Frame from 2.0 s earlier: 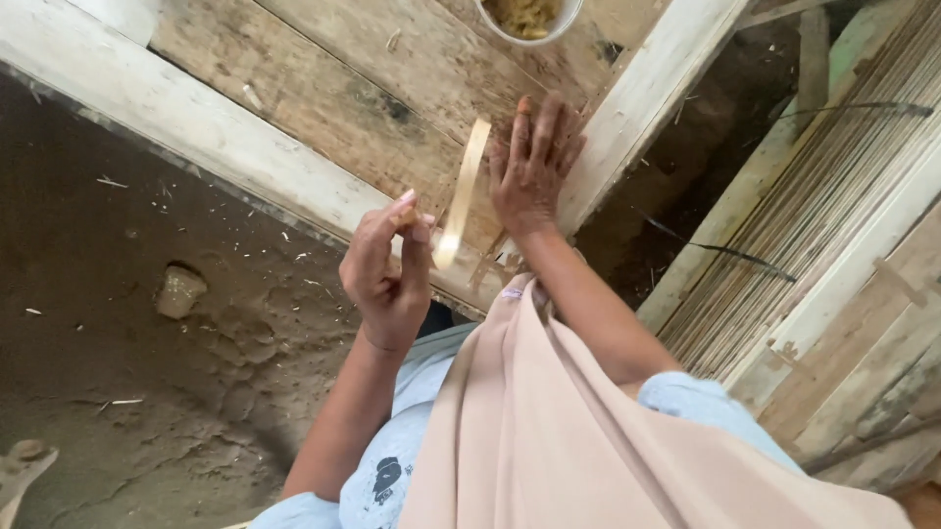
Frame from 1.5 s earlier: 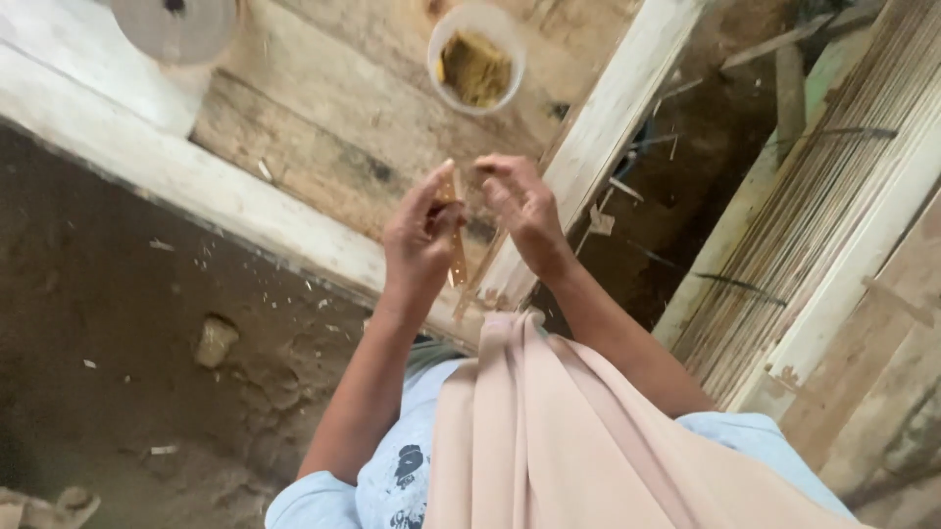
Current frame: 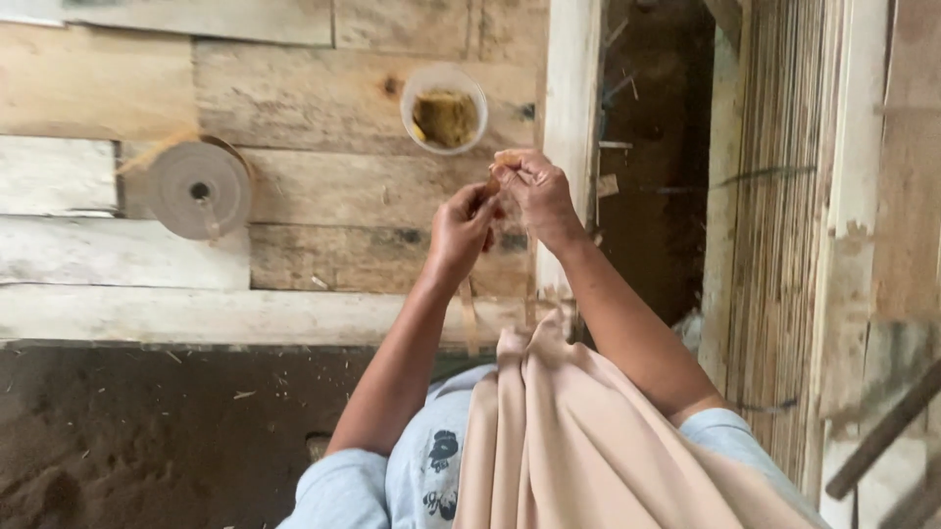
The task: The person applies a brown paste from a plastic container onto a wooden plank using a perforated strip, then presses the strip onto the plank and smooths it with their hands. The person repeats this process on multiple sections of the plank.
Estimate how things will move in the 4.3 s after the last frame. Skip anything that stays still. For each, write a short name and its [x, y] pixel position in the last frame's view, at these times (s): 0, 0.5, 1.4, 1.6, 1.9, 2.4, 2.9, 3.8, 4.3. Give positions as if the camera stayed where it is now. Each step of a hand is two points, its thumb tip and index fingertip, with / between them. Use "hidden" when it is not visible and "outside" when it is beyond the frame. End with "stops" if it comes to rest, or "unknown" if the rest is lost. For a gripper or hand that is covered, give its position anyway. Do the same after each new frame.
perforated brown paper tape strip: [482, 203] [427, 168] [446, 199] [500, 189] [517, 241] [532, 228] [533, 210] [533, 215] [506, 267]
left hand: [494, 198]/[498, 190] [437, 141]/[446, 158] [447, 218]/[459, 208] [506, 264]/[507, 238] [512, 211]/[501, 193] [536, 160]/[527, 152] [524, 142]/[523, 136] [543, 190]/[539, 149] [546, 194]/[543, 135]
right hand: [490, 169]/[494, 159] [473, 136]/[423, 116] [475, 150]/[442, 179] [500, 191]/[506, 170] [516, 268]/[528, 254] [529, 238]/[531, 237] [527, 228]/[530, 229] [526, 231]/[537, 226] [493, 254]/[499, 236]

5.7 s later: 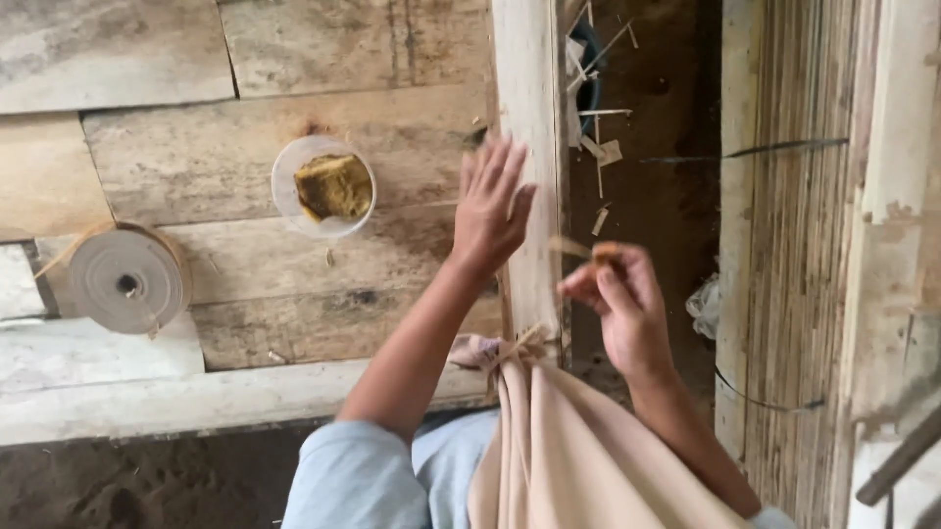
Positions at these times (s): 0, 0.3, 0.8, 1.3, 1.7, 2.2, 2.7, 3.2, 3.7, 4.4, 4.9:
perforated brown paper tape strip: [570, 253] [567, 300] [555, 373] [501, 296] [442, 265] [353, 266] [320, 244] [394, 297] [493, 333] [486, 351] [486, 369]
left hand: [536, 187]/[528, 145] [532, 364]/[545, 351] [495, 320]/[499, 289] [486, 270]/[505, 270] [415, 224]/[415, 218] [312, 171]/[306, 158] [266, 135]/[266, 136] [379, 243]/[376, 214] [498, 272]/[494, 266] [498, 295]/[504, 267] [505, 299]/[505, 266]
right hand: [610, 272]/[603, 251] [606, 241]/[627, 218] [664, 299]/[691, 281] [537, 301]/[545, 267] [457, 286]/[457, 282] [341, 213]/[358, 160] [322, 194]/[330, 107] [412, 314]/[406, 319] [498, 332]/[495, 336] [504, 328]/[503, 328] [503, 327]/[501, 327]

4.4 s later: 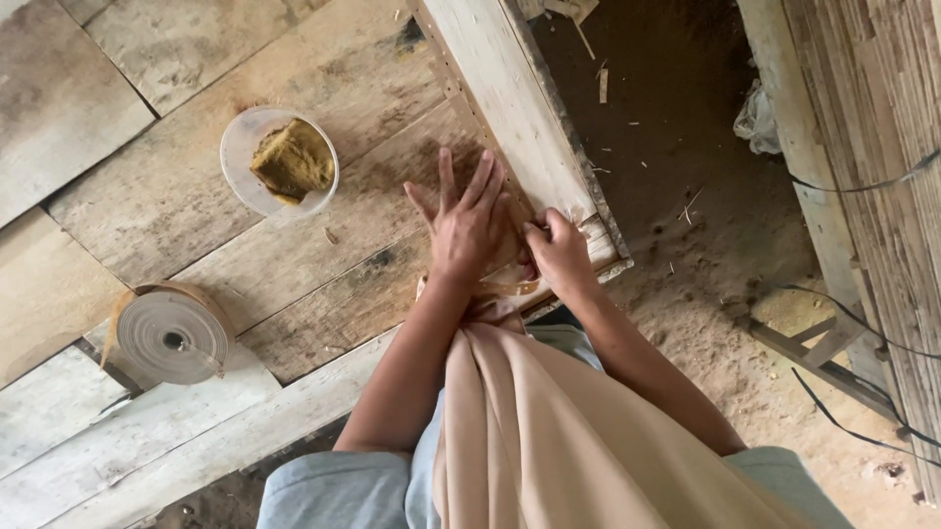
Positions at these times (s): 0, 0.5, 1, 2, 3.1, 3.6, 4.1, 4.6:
perforated brown paper tape strip: [522, 257] [530, 275] [562, 239] [373, 97] [249, 270] [180, 347] [137, 381] [163, 337]
left hand: [506, 194]/[501, 162] [518, 196]/[502, 161] [497, 154]/[482, 109] [374, 236]/[393, 219] [98, 370]/[156, 410] [178, 376]/[204, 339] [39, 316]/[137, 248] outside
right hand: [531, 227]/[532, 229] [529, 225]/[527, 228] [581, 200]/[571, 200] outside [348, 200]/[287, 179] [152, 292]/[163, 263] [102, 464]/[55, 390] [141, 209]/[162, 203]

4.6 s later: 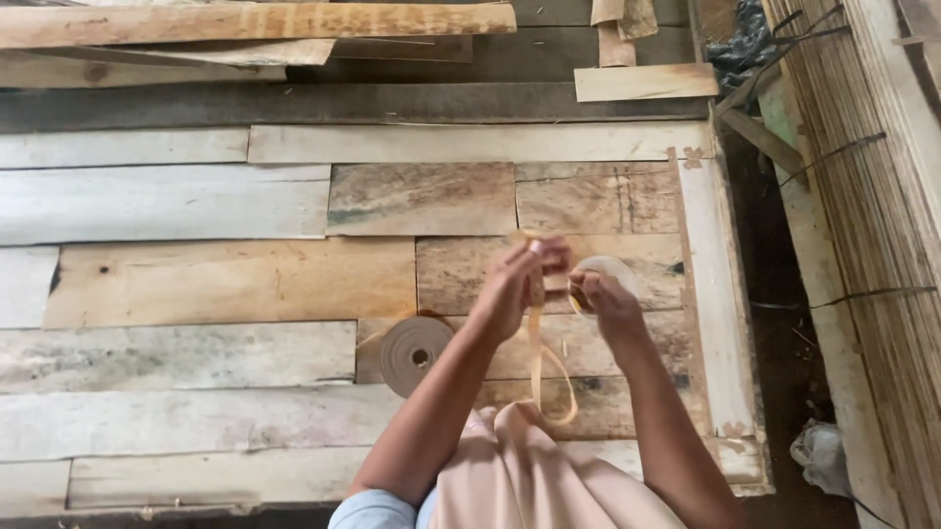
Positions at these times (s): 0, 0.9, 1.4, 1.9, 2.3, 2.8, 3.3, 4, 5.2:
perforated brown paper tape strip: [537, 345] [533, 228] [521, 220] [520, 213] [516, 215] [516, 209] [517, 224] [518, 226] [518, 232]
left hand: [544, 242]/[560, 235] [493, 234]/[491, 185] [520, 151]/[513, 141] [509, 150]/[510, 153] [513, 150]/[509, 148] [516, 157]/[520, 143] [519, 165]/[520, 143] [520, 188]/[518, 143] [524, 214]/[527, 179]
right hand: [585, 276]/[575, 278] [549, 157]/[539, 166] [511, 169]/[507, 175] [516, 220]/[507, 229] [513, 225]/[506, 232] [513, 220]/[506, 230] [516, 238]/[507, 251] [516, 239]/[507, 253] [517, 232]/[509, 245]

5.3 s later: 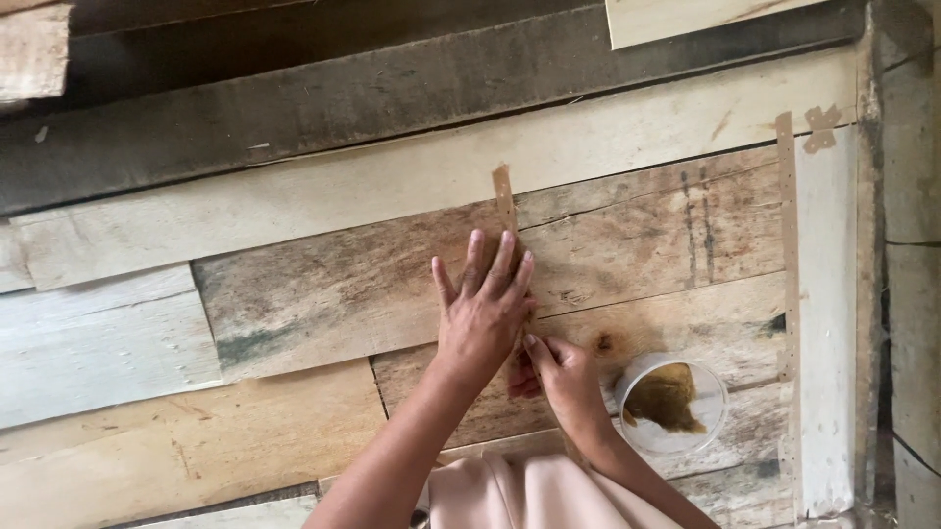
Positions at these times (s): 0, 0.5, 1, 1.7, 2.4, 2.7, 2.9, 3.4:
perforated brown paper tape strip: [529, 341] [533, 348] [516, 358] [604, 294] [592, 302] [671, 280] [672, 285] outside
left hand: [531, 304]/[531, 252] [542, 324]/[531, 250] [544, 339]/[530, 253] [538, 347]/[516, 245] [544, 339]/[515, 245] [547, 343]/[514, 245] [539, 347]/[518, 242] [556, 502]/[522, 405]
right hand: [527, 335]/[519, 364] [531, 348]/[523, 366] [526, 360]/[516, 364] [497, 218]/[576, 183] [493, 172]/[622, 93] [578, 255]/[572, 192] [561, 303]/[577, 233] [550, 475]/[538, 452]

